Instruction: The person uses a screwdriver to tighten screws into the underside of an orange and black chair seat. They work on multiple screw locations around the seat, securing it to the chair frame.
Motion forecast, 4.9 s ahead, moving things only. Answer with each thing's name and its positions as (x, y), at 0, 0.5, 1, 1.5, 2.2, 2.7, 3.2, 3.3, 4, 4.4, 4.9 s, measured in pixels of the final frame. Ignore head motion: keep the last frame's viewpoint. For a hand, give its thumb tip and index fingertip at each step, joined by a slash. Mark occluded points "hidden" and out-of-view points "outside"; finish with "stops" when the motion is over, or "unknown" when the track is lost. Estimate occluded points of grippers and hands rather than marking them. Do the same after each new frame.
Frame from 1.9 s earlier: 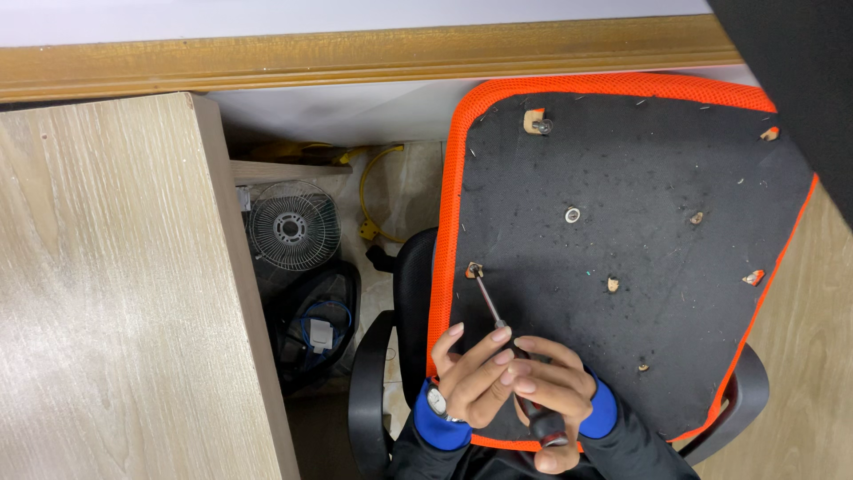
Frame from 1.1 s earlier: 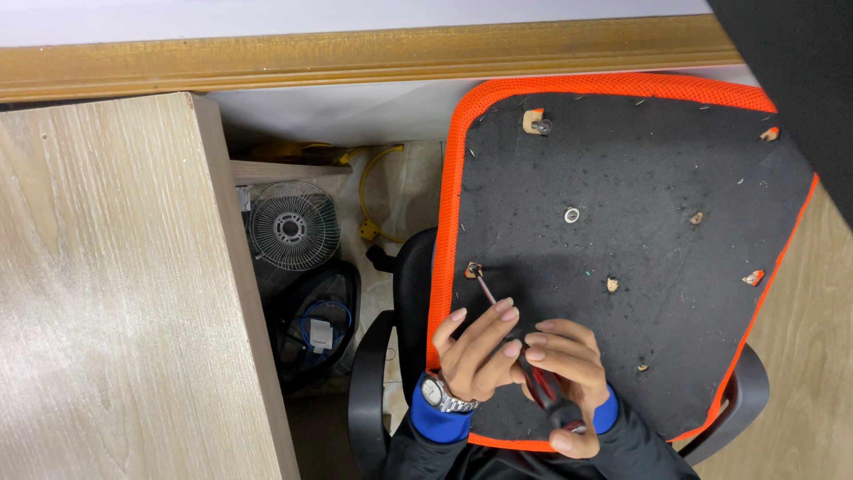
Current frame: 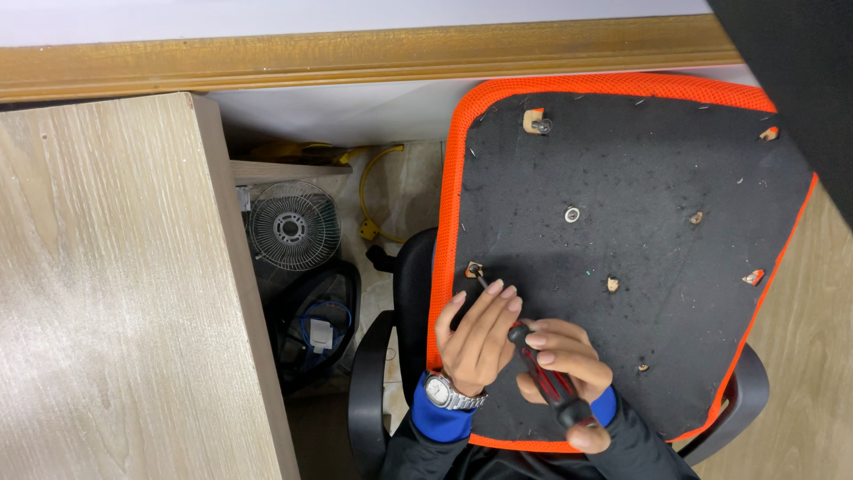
red and black screwdriver: (532, 353) (526, 362) (528, 359) (522, 361) (521, 359) (524, 352) (513, 355) (512, 355) (519, 355) (535, 352) (540, 344)
left hand: (511, 313)/(513, 298) (514, 331)/(517, 325) (519, 332)/(524, 321) (510, 341)/(514, 340) (504, 365)/(507, 343) (500, 327)/(510, 323) (505, 305)/(503, 298) (487, 296)/(492, 286) (472, 288)/(480, 263) (473, 283)/(478, 265) (482, 291)/(478, 272)
right hand: (552, 420)/(563, 369) (514, 389)/(575, 420) (545, 437)/(561, 441) (529, 419)/(540, 439) (512, 393)/(536, 445) (538, 424)/(556, 420) (505, 390)/(541, 447) (502, 390)/(535, 449) (506, 385)/(550, 452) (546, 413)/(565, 387) (540, 387)/(593, 415)

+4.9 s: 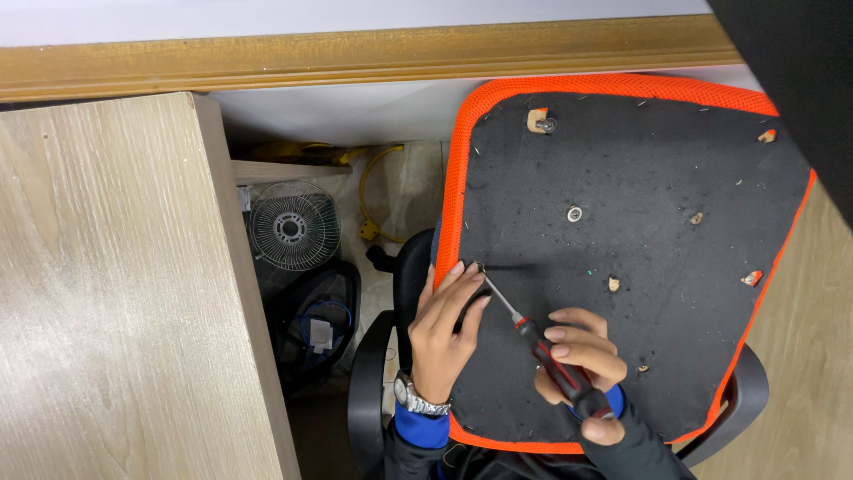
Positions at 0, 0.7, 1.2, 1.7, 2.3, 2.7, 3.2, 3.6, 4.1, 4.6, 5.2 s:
red and black screwdriver: (541, 347) (538, 352) (529, 349) (533, 346) (546, 338) (544, 340) (547, 338) (571, 322) (579, 321) (555, 331) (577, 322)
orange and black chair seat: (614, 256) (618, 255) (617, 253) (616, 253) (617, 252) (618, 253) (623, 254) (629, 254) (643, 255) stops
left hand: (483, 293)/(479, 274) (482, 291)/(479, 278) (483, 285)/(476, 271) (485, 287)/(478, 267) (487, 285)/(477, 262) (487, 283)/(481, 263) (472, 270)/(451, 245) (488, 271)/(481, 250) (500, 263)/(506, 240) stops
right hand: (541, 390)/(595, 417) (545, 370)/(598, 421) (517, 379)/(568, 423) (523, 378)/(578, 417) (542, 352)/(598, 392) (549, 374)/(588, 385) (554, 356)/(604, 405) (576, 352)/(649, 381) (576, 334)/(641, 380) (543, 341)/(594, 397) (577, 341)/(644, 392)

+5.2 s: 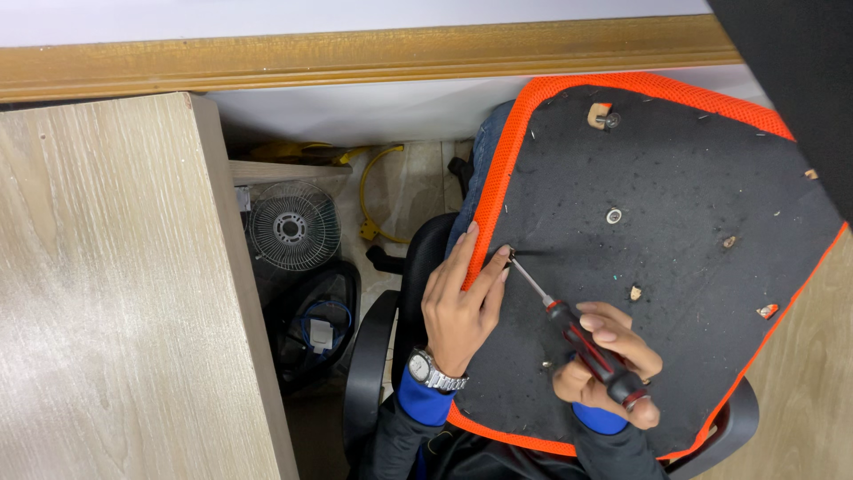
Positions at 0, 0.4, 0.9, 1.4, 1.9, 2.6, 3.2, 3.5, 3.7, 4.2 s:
red and black screwdriver: (576, 332) (585, 324) (588, 321) (585, 327) (568, 331) (574, 357) (574, 344) (611, 341) (605, 330) (584, 334)
left hand: (501, 270)/(503, 248) (502, 272)/(506, 246) (502, 271)/(505, 247) (524, 286)/(491, 237) (538, 301)/(499, 234) (537, 295)/(515, 237) (512, 282)/(499, 256) stops
right hand: (575, 351)/(642, 405) (594, 348)/(675, 391) (590, 347)/(677, 377) (583, 343)/(669, 391) (573, 346)/(628, 394) (557, 347)/(594, 355) (621, 393)/(592, 323) (616, 355)/(707, 408) (617, 345)/(707, 397) (582, 344)/(667, 393)

